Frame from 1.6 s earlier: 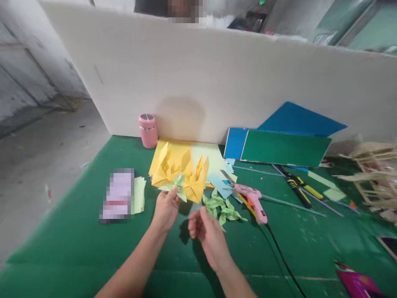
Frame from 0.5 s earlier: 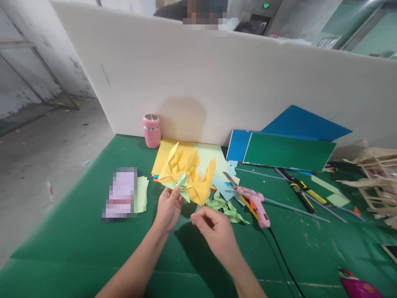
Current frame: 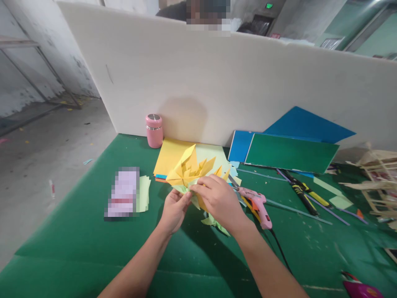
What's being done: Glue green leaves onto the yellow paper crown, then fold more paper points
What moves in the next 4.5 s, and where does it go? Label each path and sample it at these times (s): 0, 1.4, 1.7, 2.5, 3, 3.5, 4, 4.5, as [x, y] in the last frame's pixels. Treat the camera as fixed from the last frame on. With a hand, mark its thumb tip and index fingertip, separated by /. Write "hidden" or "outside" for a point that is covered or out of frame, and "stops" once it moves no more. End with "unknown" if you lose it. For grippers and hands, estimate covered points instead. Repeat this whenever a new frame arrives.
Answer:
folded green paper leaf: [187, 187] [189, 190] [189, 190] [186, 185] [179, 183] [178, 182] [180, 180] [182, 182]
left hand: [193, 193]/[188, 188] [195, 191]/[190, 187] [195, 192]/[190, 187] [186, 186]/[182, 182] [179, 183]/[177, 180] [179, 181]/[177, 177] [181, 181]/[179, 184] [185, 184]/[183, 188]
right hand: [198, 187]/[190, 191] [197, 182]/[193, 188] [195, 182]/[195, 188] [220, 191]/[227, 184] [203, 205]/[214, 185] [212, 192]/[214, 190] [217, 184]/[218, 186] [198, 191]/[196, 190]

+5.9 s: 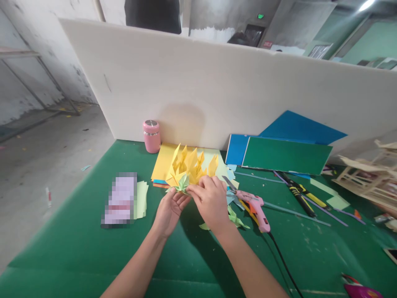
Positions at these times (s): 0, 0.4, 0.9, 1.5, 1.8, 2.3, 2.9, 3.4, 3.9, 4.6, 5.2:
yellow paper crown: [191, 171] [190, 172] [190, 173] [189, 173] [180, 172] [187, 177] [185, 178] [190, 177] [192, 180] [191, 183] [190, 183]
folded green paper leaf: [182, 185] [182, 188] [182, 187] [184, 190] [188, 195] [187, 199] [186, 201] [186, 195] [186, 194] [186, 195] [179, 187]
left hand: [178, 185]/[180, 187] [180, 188]/[180, 189] [179, 188]/[179, 190] [187, 192]/[184, 191] [189, 198]/[182, 191] [194, 204]/[188, 196] [195, 202]/[190, 199] [194, 199]/[189, 192] [195, 199]/[192, 192] [193, 200]/[190, 191] [177, 189]/[179, 184]
right hand: [187, 187]/[189, 192] [186, 190]/[187, 196] [185, 189]/[188, 196] [191, 192]/[190, 197] [198, 196]/[193, 198] [194, 195]/[191, 199] [194, 192]/[190, 197] [199, 190]/[192, 192] [195, 190]/[192, 195] [191, 190]/[192, 193] [209, 189]/[209, 171]

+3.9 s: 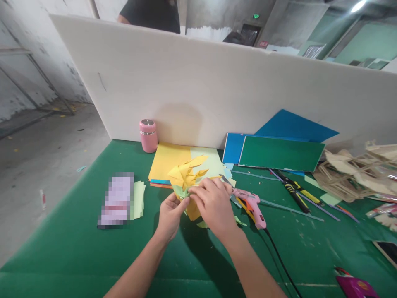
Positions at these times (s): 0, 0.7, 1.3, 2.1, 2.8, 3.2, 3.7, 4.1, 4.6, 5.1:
yellow paper crown: [189, 180] [188, 182] [187, 183] [186, 181] [179, 178] stops
pink hot glue gun: [252, 204] [252, 204] [252, 204] [252, 204] [252, 204] [252, 201] [273, 193] [232, 197] [217, 201] [214, 201]
folded green paper leaf: [183, 193] [183, 195] [176, 187] [173, 181] [151, 187] [153, 185] stops
left hand: [192, 198]/[188, 191] [189, 199]/[187, 190] [174, 188]/[176, 184] [173, 191]/[174, 177] [180, 189]/[179, 178] [182, 190]/[178, 178] [184, 190]/[178, 178] [184, 191]/[179, 179] [186, 193]/[186, 187] [186, 193]/[187, 188]
right hand: [192, 189]/[189, 194] [188, 189]/[189, 193] [205, 187]/[206, 170] [213, 183]/[202, 175] [251, 184]/[252, 182] [249, 211]/[249, 210] [256, 204]/[261, 203] [228, 207]/[225, 213] [210, 210]/[207, 211] [209, 208]/[204, 200]

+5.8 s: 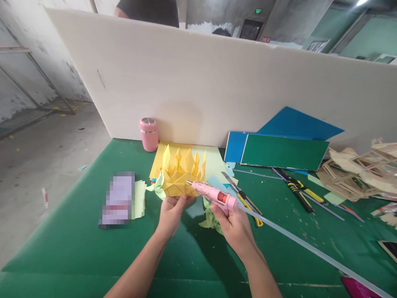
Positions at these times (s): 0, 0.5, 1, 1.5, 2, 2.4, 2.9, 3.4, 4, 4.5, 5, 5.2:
pink hot glue gun: [219, 198] [220, 197] [220, 201] [212, 202] [217, 203] [238, 192] [249, 193] [244, 197] stops
folded green paper leaf: hidden hidden hidden hidden hidden hidden hidden hidden [208, 205] [207, 202] [207, 201] [188, 192]
left hand: [188, 193]/[188, 186] [188, 193]/[187, 184] [186, 192]/[186, 183] [189, 193]/[187, 183] [188, 192]/[186, 185] [187, 192]/[185, 185] [184, 191]/[180, 181] [185, 191]/[182, 182] [185, 191]/[182, 180] [185, 190]/[182, 182] [186, 192]/[184, 185] [189, 195]/[184, 185]
right hand: [212, 204]/[208, 197] [213, 202]/[209, 197] [214, 208]/[212, 205] [208, 210]/[205, 202] [213, 210]/[211, 206] [232, 200]/[242, 193] [246, 196]/[251, 203] [212, 209]/[208, 208] [210, 210]/[208, 210] [209, 213]/[205, 210] [214, 205]/[208, 209] [195, 196]/[188, 198]

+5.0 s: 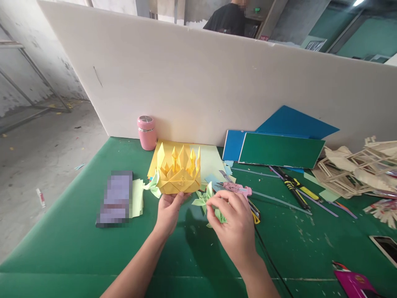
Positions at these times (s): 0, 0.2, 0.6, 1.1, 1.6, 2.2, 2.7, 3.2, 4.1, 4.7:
folded green paper leaf: [206, 199] [187, 190] [181, 184] [180, 185] [180, 185] [179, 185] [179, 186] [180, 187] [182, 190] [187, 191]
right hand: [213, 203]/[207, 207] [194, 194]/[187, 197] [188, 186]/[182, 190] [187, 188]/[180, 191] [187, 190]/[179, 189] [185, 186]/[177, 182] [186, 187]/[177, 185] [188, 186]/[177, 185] [184, 181]/[184, 186] [187, 180]/[188, 186]

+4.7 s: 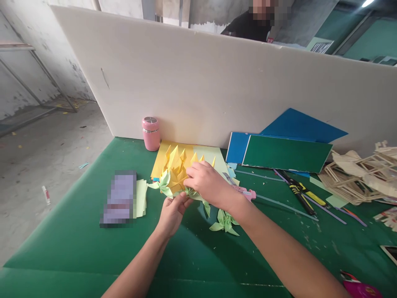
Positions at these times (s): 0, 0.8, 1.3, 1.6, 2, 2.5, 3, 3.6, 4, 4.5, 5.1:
folded green paper leaf: [163, 184] [173, 164] [173, 164] [173, 164] [167, 159] [157, 162] hidden hidden hidden hidden hidden
folded green paper leaf: [190, 193] [184, 188] [184, 188] [184, 188] [179, 181] [173, 176] [159, 181] stops
left hand: [187, 192]/[186, 188] [184, 190]/[184, 185] [186, 192]/[185, 184] [186, 192]/[185, 185] [190, 195]/[182, 178] [190, 191]/[189, 183] [183, 190]/[178, 178] [183, 188]/[182, 180] [189, 192]/[183, 178] [185, 188]/[183, 180] [184, 189]/[184, 182]
right hand: [191, 181]/[192, 188] [189, 180]/[190, 185] [191, 181]/[188, 185] [190, 181]/[187, 187] [191, 176]/[183, 179] [224, 187]/[216, 191] [222, 198]/[221, 202] [230, 206]/[229, 208] [221, 213]/[222, 221] [249, 207]/[255, 218] [240, 202]/[245, 207]

